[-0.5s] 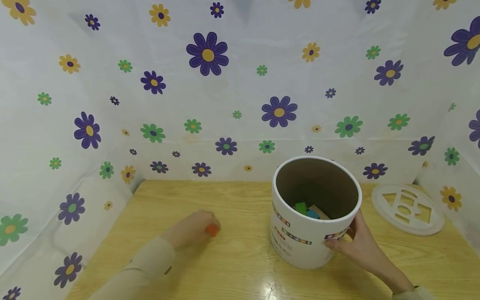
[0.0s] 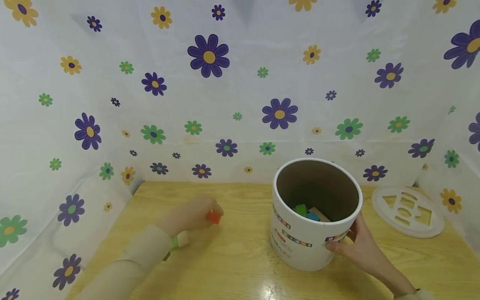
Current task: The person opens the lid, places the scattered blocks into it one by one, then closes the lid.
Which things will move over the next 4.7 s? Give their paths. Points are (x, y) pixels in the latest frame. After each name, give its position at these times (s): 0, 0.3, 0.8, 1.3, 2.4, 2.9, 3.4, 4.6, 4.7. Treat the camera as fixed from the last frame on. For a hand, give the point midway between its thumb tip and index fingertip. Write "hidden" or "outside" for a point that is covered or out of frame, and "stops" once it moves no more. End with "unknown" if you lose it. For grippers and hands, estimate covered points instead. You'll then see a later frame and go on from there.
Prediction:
red block: (214, 217) (218, 202) (226, 189) (235, 186) (289, 177) (312, 181) (317, 180) (324, 215) (324, 215)
left hand: (212, 212) (217, 202) (224, 191) (233, 187) (283, 179) (305, 183) (309, 182) (250, 177) (240, 182)

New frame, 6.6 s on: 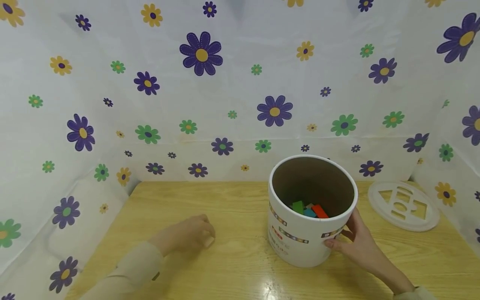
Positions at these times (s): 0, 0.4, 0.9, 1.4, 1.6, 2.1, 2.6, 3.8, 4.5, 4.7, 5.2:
plain wooden block: (209, 241) (215, 235) (219, 221) (217, 213) (216, 206) (216, 197) (237, 187) (314, 181) hidden hidden hidden
left hand: (206, 235) (210, 228) (215, 216) (213, 212) (212, 207) (213, 198) (236, 187) (306, 181) (294, 174) (275, 169) (204, 195)

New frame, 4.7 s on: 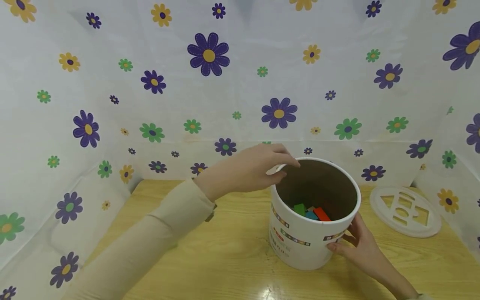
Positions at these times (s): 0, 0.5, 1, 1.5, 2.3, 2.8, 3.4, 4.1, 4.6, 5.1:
green block: (171, 240) (171, 240) (171, 240) (171, 237) (173, 238) (174, 235) (190, 212) (227, 185) (259, 169) (287, 173)
left hand: (280, 171) (207, 194) (178, 220) (173, 237) (174, 240) (176, 237) (190, 214) (224, 188) (255, 173) (281, 179)

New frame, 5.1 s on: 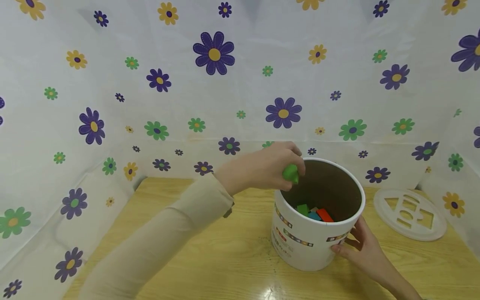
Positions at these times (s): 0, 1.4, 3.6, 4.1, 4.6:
green block: (291, 173) (293, 205) stops
white shape-sorter lid: (410, 214) (410, 214) (408, 213) (405, 221) (399, 207)
left hand: (285, 179) (286, 165) (280, 200) stops
right hand: (324, 217) (324, 217) (412, 230) (410, 233) unknown

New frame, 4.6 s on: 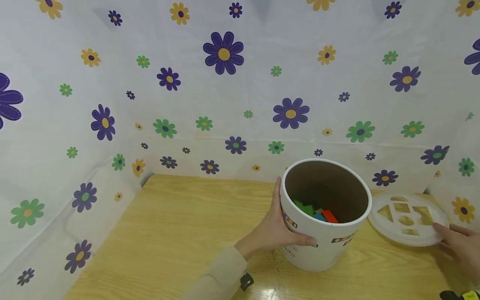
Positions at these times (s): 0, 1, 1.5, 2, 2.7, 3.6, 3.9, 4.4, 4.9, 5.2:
white shape-sorter lid: (407, 210) (389, 163) (344, 170) (334, 181) (329, 189) stops
left hand: (287, 201) (288, 200) (288, 200) (286, 200) (283, 200) (281, 176) (283, 179) (285, 172) (293, 172) (294, 173)

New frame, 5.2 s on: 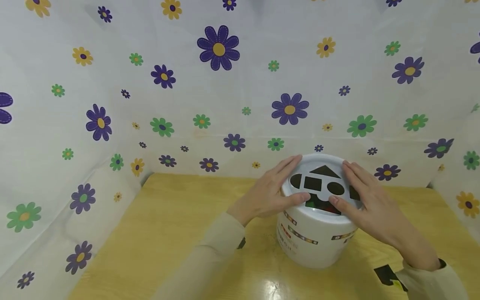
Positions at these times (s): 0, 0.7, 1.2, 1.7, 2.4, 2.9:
white shape-sorter lid: (325, 188) (324, 189) (324, 189) (309, 194) (281, 208) (279, 209)
white toy bucket: (321, 217) (319, 218) (319, 218) (306, 223) (279, 236) (278, 237)
left hand: (292, 172) (292, 186) (289, 186) (275, 191) (247, 208) (246, 210)
right hand: (323, 179) (330, 189) (329, 194) (317, 199) (292, 212) (290, 213)

